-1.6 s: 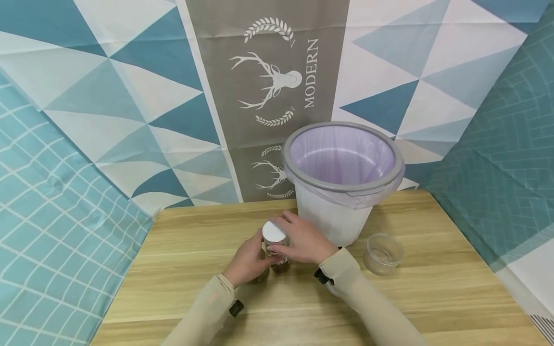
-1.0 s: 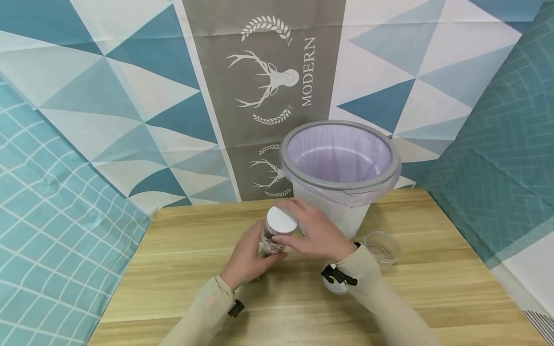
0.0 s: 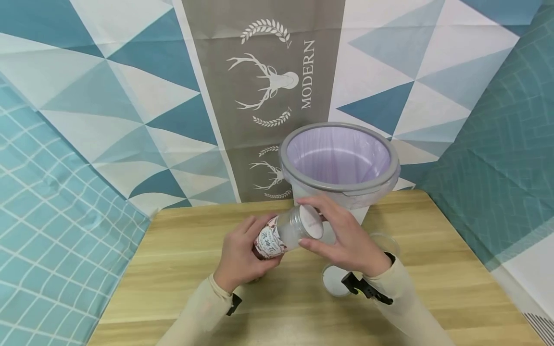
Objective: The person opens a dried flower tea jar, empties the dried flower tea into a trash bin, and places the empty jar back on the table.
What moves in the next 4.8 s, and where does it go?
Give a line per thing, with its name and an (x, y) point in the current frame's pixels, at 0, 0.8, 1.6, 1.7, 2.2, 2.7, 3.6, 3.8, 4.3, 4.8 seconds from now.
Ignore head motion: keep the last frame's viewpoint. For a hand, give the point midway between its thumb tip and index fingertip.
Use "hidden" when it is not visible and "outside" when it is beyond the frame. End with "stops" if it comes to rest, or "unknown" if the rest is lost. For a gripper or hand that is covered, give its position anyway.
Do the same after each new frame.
clear tea jar with floral label: (282, 235) (286, 237) (284, 242) (283, 242) (283, 243) (284, 245) (288, 247) (289, 248) (287, 256) (277, 256)
small clear lid with white liner: (311, 221) (314, 225) (313, 228) (312, 227) (311, 230) (313, 230) (318, 239) (318, 239) (323, 243) (335, 236)
left hand: (275, 237) (274, 243) (275, 248) (274, 248) (273, 248) (275, 250) (277, 251) (278, 252) (284, 268) (268, 274)
right hand: (294, 222) (296, 224) (302, 227) (302, 226) (299, 229) (297, 230) (303, 244) (306, 247) (316, 252) (328, 245)

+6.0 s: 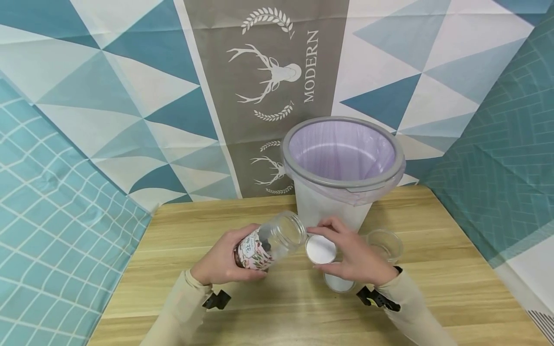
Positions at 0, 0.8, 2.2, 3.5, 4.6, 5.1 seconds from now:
clear tea jar with floral label: (270, 243) (268, 239) (269, 238) (272, 153) (283, 105) (292, 102)
small clear lid with white liner: (321, 249) (308, 271) (306, 279) stops
left hand: (264, 259) (262, 253) (264, 252) (263, 164) (265, 106) (274, 101)
right hand: (306, 252) (297, 274) (294, 285) (335, 185) stops

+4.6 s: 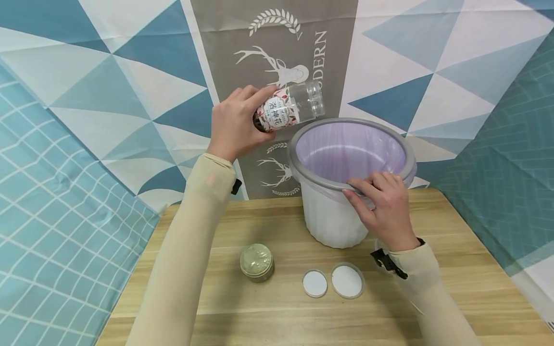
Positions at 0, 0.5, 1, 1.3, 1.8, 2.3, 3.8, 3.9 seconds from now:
clear tea jar with floral label: (290, 107) (299, 104) (306, 107) (307, 108) (307, 109) stops
left hand: (271, 108) (281, 103) (286, 101) (285, 95) (287, 90) (293, 87) (297, 88) (298, 87)

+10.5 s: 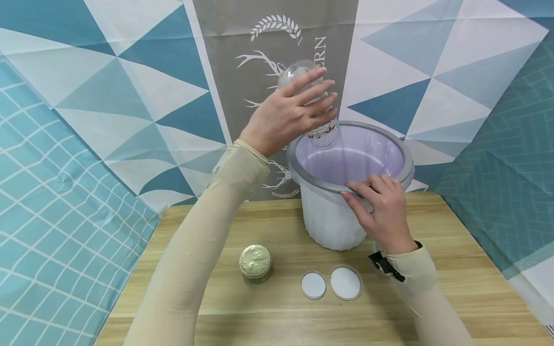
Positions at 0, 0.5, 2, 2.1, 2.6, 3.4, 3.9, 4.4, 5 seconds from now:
clear tea jar with floral label: (313, 107) (310, 108) (282, 189) (277, 187) (254, 194) (248, 204) (249, 212) stops
left hand: (317, 100) (312, 101) (277, 184) (272, 185) (254, 193) (249, 207) (251, 210) (253, 214) (254, 218)
right hand: (342, 191) (342, 190) (297, 183) (289, 183) (251, 188) (241, 191) (242, 197) stops

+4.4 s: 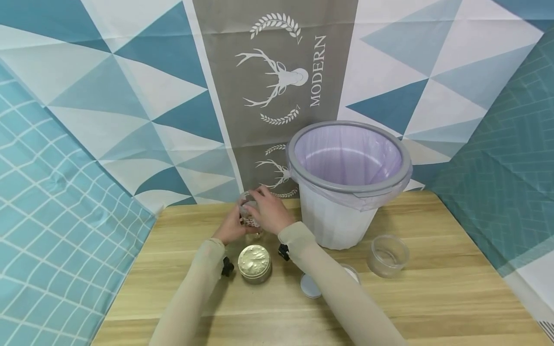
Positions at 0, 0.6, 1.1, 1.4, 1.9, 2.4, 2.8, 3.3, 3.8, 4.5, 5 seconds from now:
short dark jar with gold lid: (255, 263) (255, 263) (255, 263) (255, 263) (249, 263) (251, 264) (251, 255) (258, 245) (271, 238) (282, 237) (277, 242)
left hand: (251, 215) (252, 219) (238, 213) (225, 229) (246, 262) (250, 263) (250, 257) (257, 247) (265, 240) (276, 238) (273, 244)
right hand: (240, 199) (240, 198) (246, 193) (247, 208) (229, 263) (237, 265) (240, 253) (246, 242) (261, 234) (272, 232) (266, 242)

